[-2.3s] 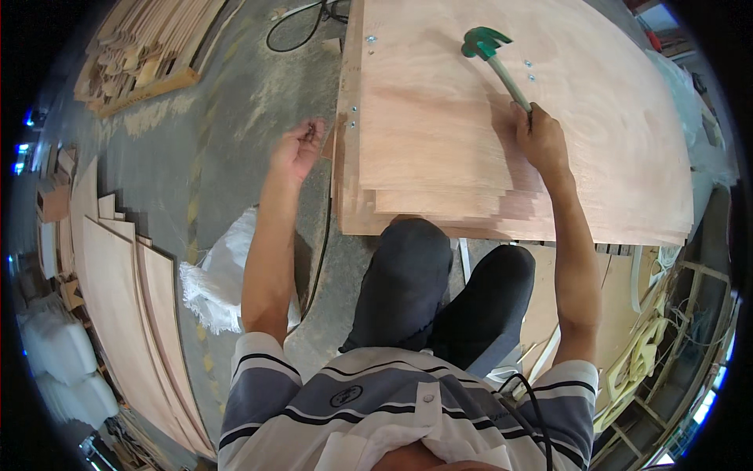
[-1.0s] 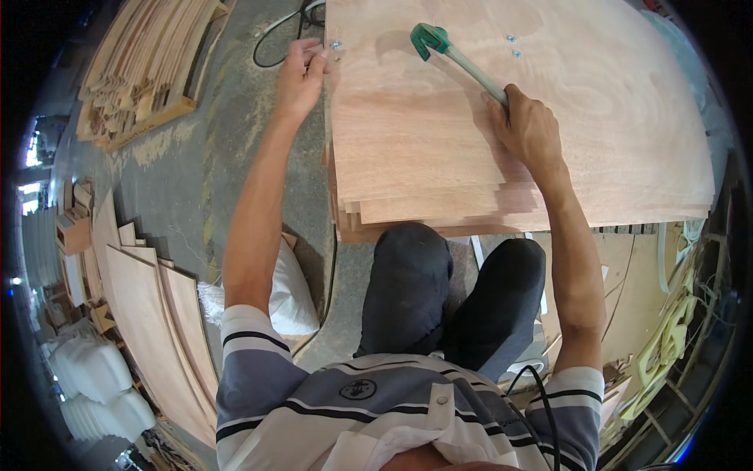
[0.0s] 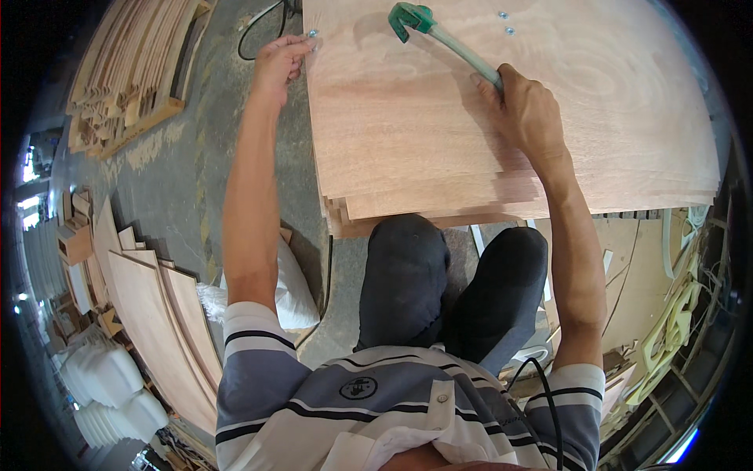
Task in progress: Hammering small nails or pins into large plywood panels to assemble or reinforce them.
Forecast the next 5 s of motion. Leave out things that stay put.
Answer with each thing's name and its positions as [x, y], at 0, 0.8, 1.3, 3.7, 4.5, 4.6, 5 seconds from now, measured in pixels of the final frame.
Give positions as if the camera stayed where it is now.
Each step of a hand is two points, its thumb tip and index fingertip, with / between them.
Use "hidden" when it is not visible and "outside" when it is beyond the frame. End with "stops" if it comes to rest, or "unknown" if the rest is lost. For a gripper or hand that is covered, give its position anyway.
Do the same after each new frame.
green-headed claw hammer: [456, 47] [463, 47] [454, 37] outside hidden hidden outside
left hand: [312, 43]/[312, 44] [312, 39]/[310, 41] [326, 135]/[308, 146] [345, 159]/[310, 160] [346, 159]/[315, 161] stops
right hand: [481, 80]/[507, 91] [485, 80]/[508, 90] [478, 64]/[503, 85] outside/[430, 1] unknown

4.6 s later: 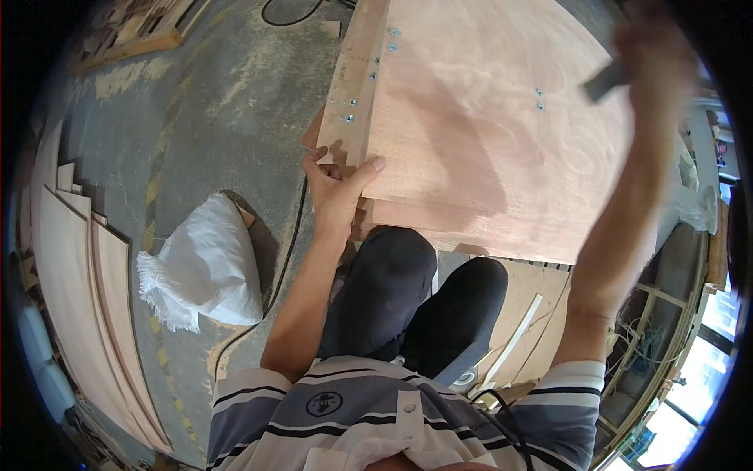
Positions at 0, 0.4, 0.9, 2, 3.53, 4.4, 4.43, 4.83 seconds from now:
green-headed claw hammer: [629, 47] [495, 31] [490, 38] [498, 126] [494, 178] [575, 387] [574, 377] [545, 415]
left hand: [376, 163]/[328, 153] [372, 161]/[324, 148] [378, 156]/[331, 144] [143, 294]/[144, 290] [398, 369]/[399, 354] outside outside outside
right hand: [599, 27]/[597, 29] [505, 56]/[511, 93] [486, 72]/[492, 93] [508, 174]/[515, 172] [503, 211]/[505, 205] [567, 395]/[561, 401] [569, 386]/[564, 398] [567, 368]/[579, 364]

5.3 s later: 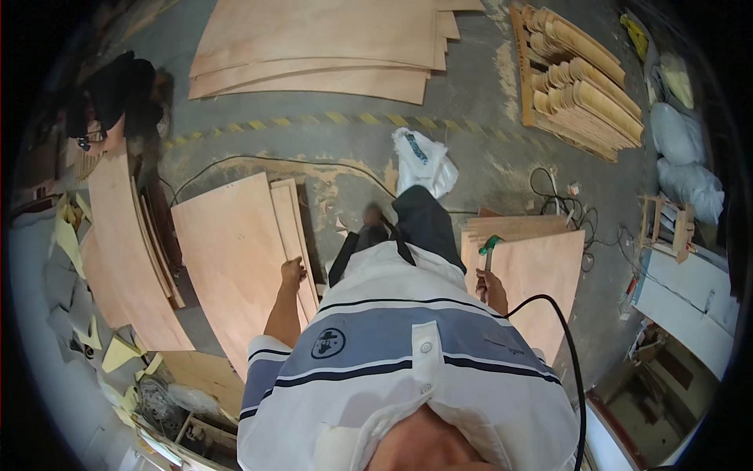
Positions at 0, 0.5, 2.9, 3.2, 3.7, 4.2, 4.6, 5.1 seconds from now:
green-headed claw hammer: [488, 261] [460, 181] [443, 62] [453, 56] [475, 38] [531, 99] [538, 100] [498, 104]
large plywood panel: [315, 26] [315, 26] [323, 27] [334, 21] outside outside outside [359, 18]
left hand: [301, 257]/[301, 262] [281, 143]/[282, 149] [330, 59]/[335, 62] [319, 43]/[326, 48] [318, 24]/[321, 29] [344, 0]/[342, 5] outside outside
right hand: [480, 272]/[483, 276] [446, 189]/[448, 195] [453, 70]/[450, 73] [446, 57]/[445, 61] [463, 41]/[466, 47] [513, 100]/[522, 108] [522, 101]/[521, 108] [499, 98]/[493, 103]

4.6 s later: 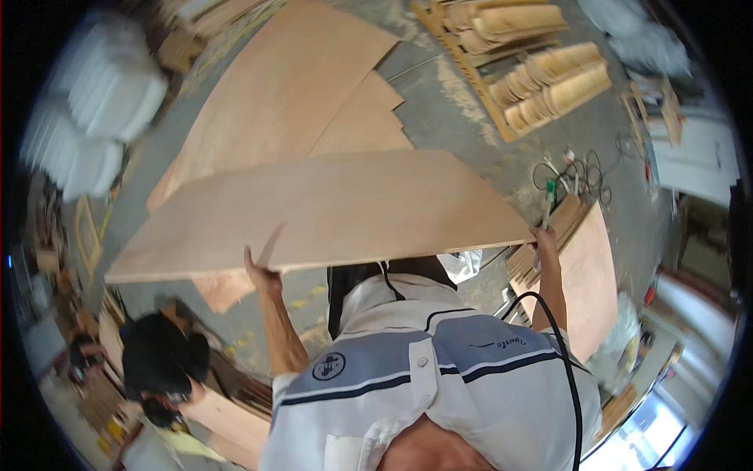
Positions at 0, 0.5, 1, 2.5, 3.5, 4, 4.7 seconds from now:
green-headed claw hammer: [547, 212] [523, 267] [434, 245] [594, 304] [610, 380] [598, 395] [588, 399]
large plywood panel: [329, 212] [324, 199] [328, 184] [445, 205] [525, 271] [543, 302] [555, 290]
left hand: [245, 249]/[263, 240] [247, 228]/[260, 221] [245, 226]/[262, 221] [376, 251]/[382, 241] [567, 313]/[566, 302] [598, 344]/[597, 336] [596, 360]/[594, 356]
right hand: [535, 226]/[535, 229] [521, 256]/[518, 266] [443, 203]/[427, 222] [603, 286]/[598, 291] [617, 365]/[613, 369] [603, 385]/[601, 386] [595, 390]/[594, 389]

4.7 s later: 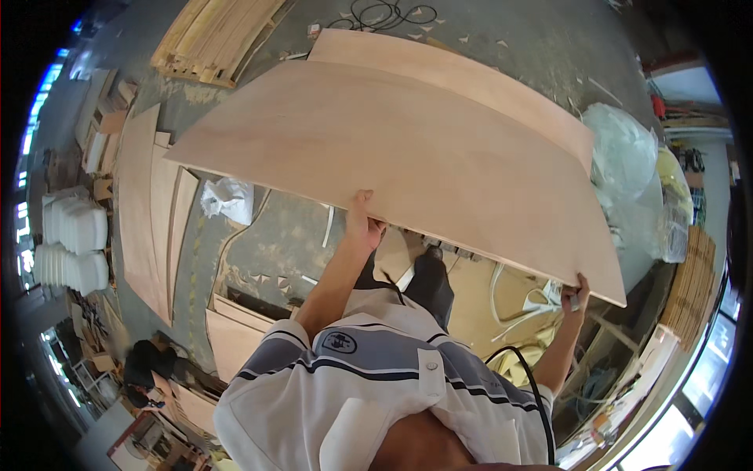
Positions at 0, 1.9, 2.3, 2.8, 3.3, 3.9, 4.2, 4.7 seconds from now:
green-headed claw hammer: [573, 300] [514, 330] [493, 273] [382, 173] [366, 159] stops
large plywood panel: [406, 153] [326, 121] stops
white woven sack: [228, 199] [228, 199] [228, 199] [228, 199] [239, 198] [246, 205] stops
left hand: [368, 192]/[373, 188] [346, 323]/[346, 329] [330, 319]/[334, 326] [221, 221]/[224, 226] [212, 206]/[214, 205] [225, 206]/[228, 205] stops
right hand: [579, 272]/[576, 271] [510, 320]/[513, 323] [493, 284]/[494, 286] [383, 179]/[389, 186] [361, 161]/[371, 168] stops

